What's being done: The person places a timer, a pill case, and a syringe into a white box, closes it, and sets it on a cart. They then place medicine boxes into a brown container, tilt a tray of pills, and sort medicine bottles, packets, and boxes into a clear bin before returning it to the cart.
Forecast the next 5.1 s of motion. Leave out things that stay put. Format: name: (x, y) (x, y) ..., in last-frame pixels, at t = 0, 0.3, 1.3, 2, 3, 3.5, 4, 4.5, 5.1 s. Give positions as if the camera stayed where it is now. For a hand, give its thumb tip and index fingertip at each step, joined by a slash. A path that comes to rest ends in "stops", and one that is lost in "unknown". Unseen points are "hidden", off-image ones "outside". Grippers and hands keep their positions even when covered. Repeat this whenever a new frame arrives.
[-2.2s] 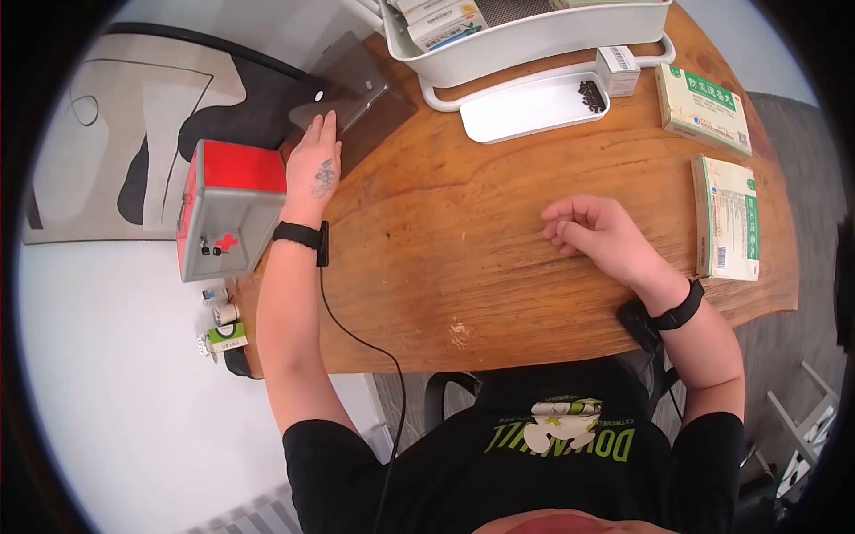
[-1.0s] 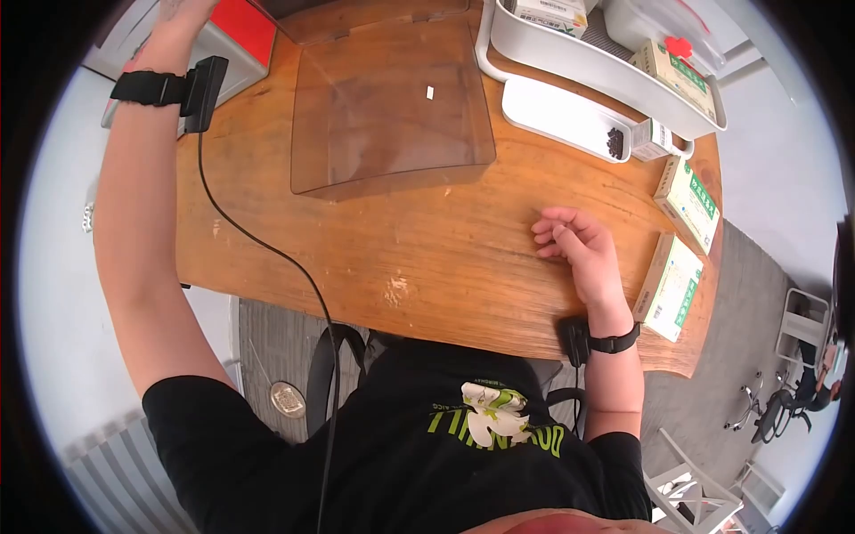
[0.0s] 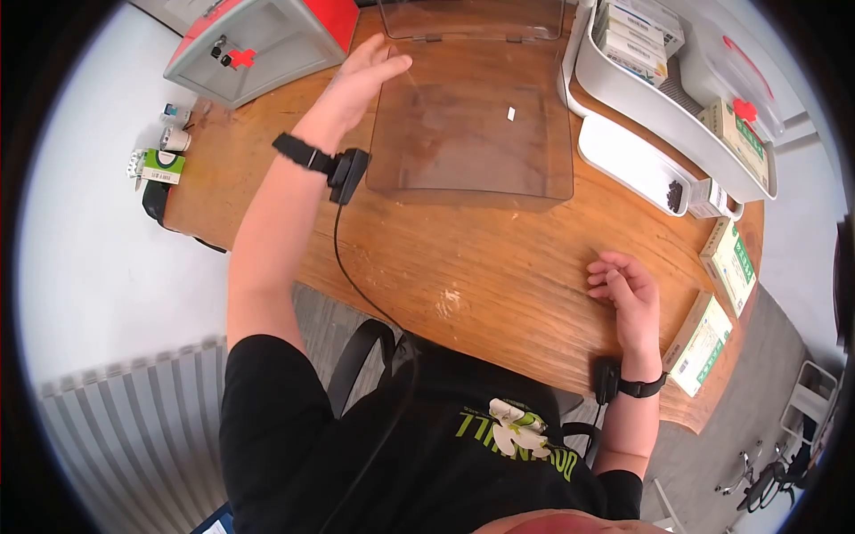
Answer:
translucent brown lidded container: (470, 112) (477, 122) (474, 109) (466, 111) (472, 114) (464, 125) (464, 124) (452, 144) (440, 137)
white oblong tray of dark pills: (635, 164) (635, 164) (634, 173) (623, 201) stops
green and cream medicine box: (699, 343) (699, 343) (699, 343) (699, 343) (696, 340) (680, 334) (683, 184) (456, 98) (455, 104)
left hand: (404, 57)/(380, 39) (389, 104)/(386, 81) (385, 116)/(389, 89) (382, 116)/(389, 89) (382, 110)/(393, 90) (381, 110)/(390, 90) (383, 112)/(393, 89) stops
right hand: (610, 271)/(600, 255) (608, 272)/(599, 256) (655, 224)/(663, 216) (674, 248)/(682, 255) (687, 344)/(724, 336) (666, 371)/(707, 333) (689, 269)/(730, 186) (496, 128)/(476, 78) (484, 135)/(518, 113)

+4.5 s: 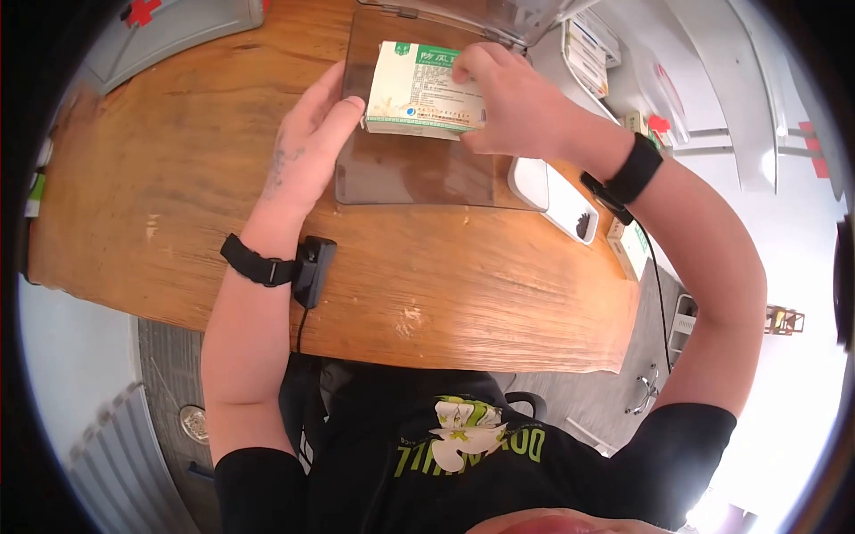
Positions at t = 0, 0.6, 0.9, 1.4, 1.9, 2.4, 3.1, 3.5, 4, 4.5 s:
translucent brown lidded container: (430, 147) (425, 141) (426, 134) (410, 104) (419, 104) (413, 112) (423, 127) (425, 134) (429, 135) (404, 102)
green and cream medicine box: (427, 91) (408, 95) (405, 85) (412, 108) stops
green and cream medicine box: (628, 248) (628, 248) (628, 248) (628, 248) (630, 241) (625, 255) (652, 239) (504, 80) (411, 67) (417, 74)
right hand: (474, 132)/(461, 74) (446, 135)/(478, 115) (436, 120)/(472, 110) (537, 201)/(534, 184) (629, 263)/(651, 243) (625, 287)/(644, 249) (646, 289)/(671, 239) (553, 140)/(545, 56) (455, 112)/(448, 47) (536, 192)/(534, 158)

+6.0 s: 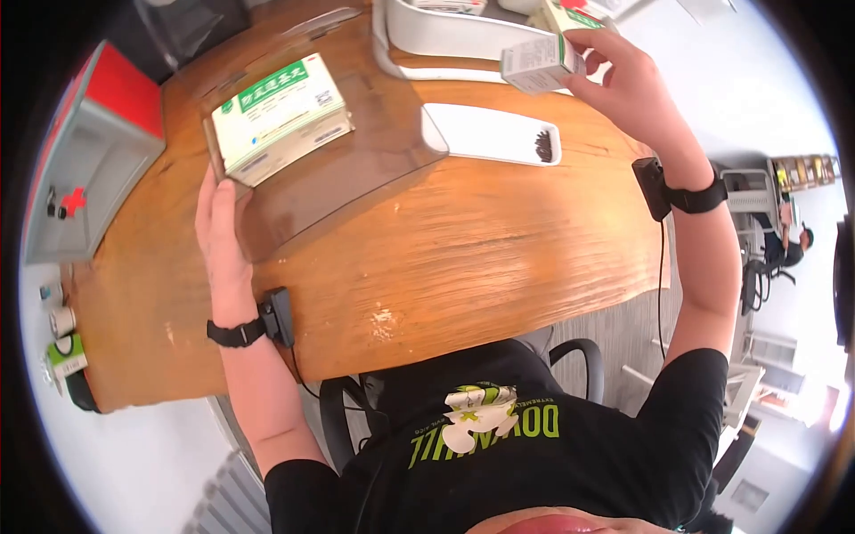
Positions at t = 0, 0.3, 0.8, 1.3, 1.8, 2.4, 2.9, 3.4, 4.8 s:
translucent brown lidded container: (310, 144) (316, 136) (320, 137) (322, 139) (307, 146) (356, 126) stops
white oblong tray of dark pills: (492, 133) (492, 133) (492, 133) (492, 133) (492, 133) (497, 136) (521, 142) (512, 162) (542, 174)
small white medicine box: (538, 64) (383, 39) (348, 63) stops
left hand: (221, 179)/(222, 156) (222, 179)/(223, 155) (225, 179)/(221, 152) (226, 179)/(220, 154) (224, 178)/(225, 154) (298, 247)/(269, 170) (480, 196)/(462, 179) (461, 182)/(471, 178) (463, 182)/(472, 164)
right hand: (566, 73)/(561, 39) (409, 40)/(390, 4) (358, 59)/(348, 47) (353, 43)/(338, 19) (561, 128)/(571, 135) (566, 149)/(568, 158) (587, 147)/(582, 143) (586, 153)/(579, 144) (631, 149)/(591, 134)

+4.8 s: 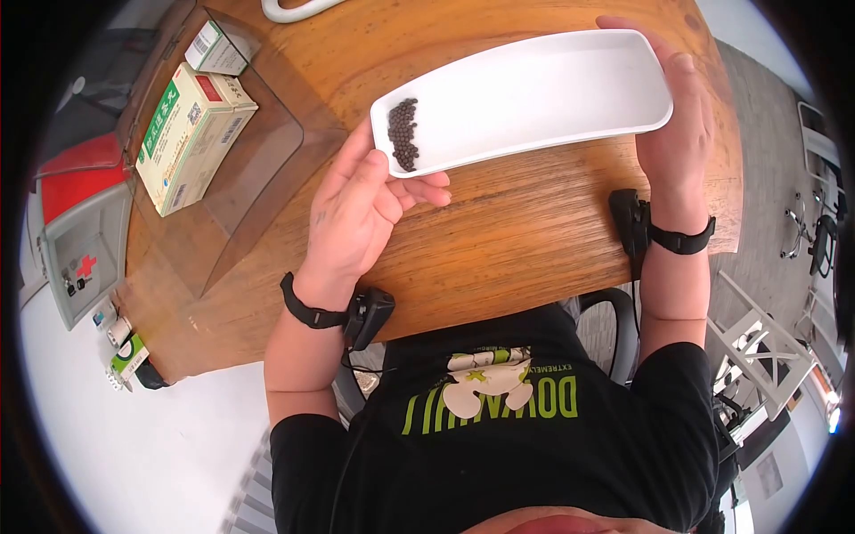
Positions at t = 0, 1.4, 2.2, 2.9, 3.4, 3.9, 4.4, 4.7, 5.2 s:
white oblong tray of dark pills: (521, 97) (499, 105) (495, 105) (494, 107) (496, 112) (496, 112) (497, 109) (500, 107) (513, 102)
left hand: (370, 149)/(400, 106) (390, 164)/(399, 106) (400, 177)/(379, 96) (420, 200)/(380, 90) (436, 223)/(378, 90) (434, 225)/(370, 91) (428, 230)/(365, 95) (430, 229)/(363, 95) (433, 212)/(372, 94)
right hand: (684, 55)/(607, 23) (604, 47)/(580, 55) (604, 46)/(579, 57) (603, 45)/(579, 59) (601, 44)/(575, 49) (611, 41)/(581, 34) (618, 31)/(587, 26) (630, 29)/(595, 21) (650, 36)/(615, 18)

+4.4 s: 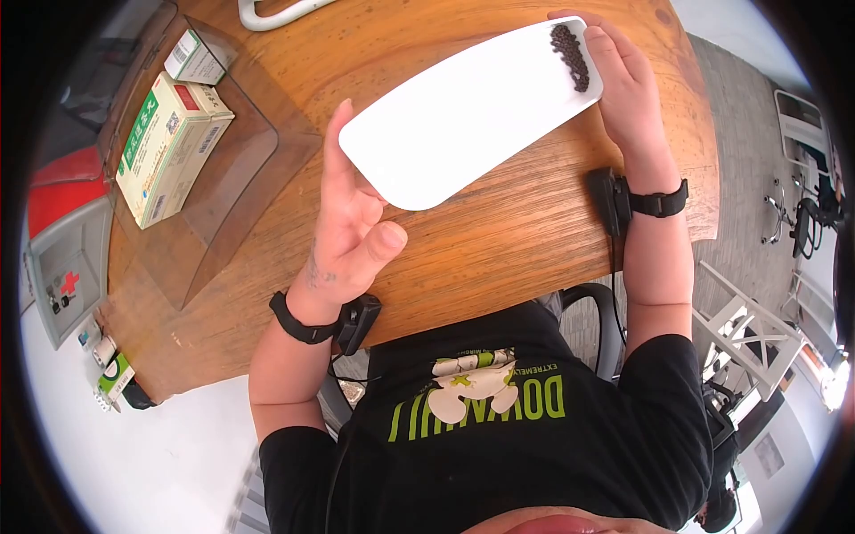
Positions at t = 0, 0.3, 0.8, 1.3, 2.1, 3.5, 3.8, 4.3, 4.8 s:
white oblong tray of dark pills: (469, 108) (472, 105) (488, 100) (489, 99) (497, 99) (517, 112) (517, 110) (517, 111) (501, 102)
left hand: (404, 227)/(339, 99) (406, 226)/(337, 98) (408, 209)/(346, 97) (400, 190)/(343, 94) (397, 176)/(347, 94) (387, 175)/(368, 100) (384, 178)/(387, 111) (380, 177)/(392, 118) (372, 176)/(386, 119)
right hand: (587, 27)/(557, 24) (599, 24)/(565, 18) (618, 29)/(583, 14) (630, 33)/(596, 15) (659, 54)/(620, 25) (720, 89)/(623, 38) (726, 117)/(626, 34) (720, 106)/(620, 34) (658, 50)/(601, 27)

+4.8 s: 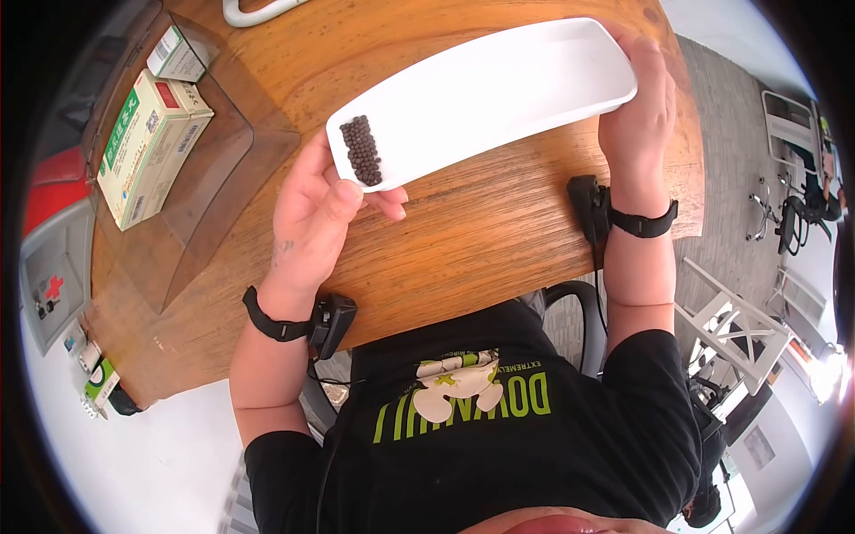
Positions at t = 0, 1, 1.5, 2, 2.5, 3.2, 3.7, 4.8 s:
white oblong tray of dark pills: (481, 97) (448, 107) (446, 113) (440, 120) (433, 129) (426, 141) (426, 140) (441, 127)
left hand: (347, 174)/(364, 116) (337, 187)/(354, 120) (345, 193)/(354, 124) (350, 200)/(351, 125) (336, 212)/(340, 124) (356, 241)/(333, 131) (371, 246)/(334, 128) (394, 233)/(343, 113)
right hand: (645, 45)/(587, 23) (575, 40)/(541, 34) (566, 44)/(533, 41) (553, 42)/(521, 47) (544, 56)/(514, 61) (535, 63)/(512, 73) (532, 58)/(509, 58) (556, 34)/(526, 32)

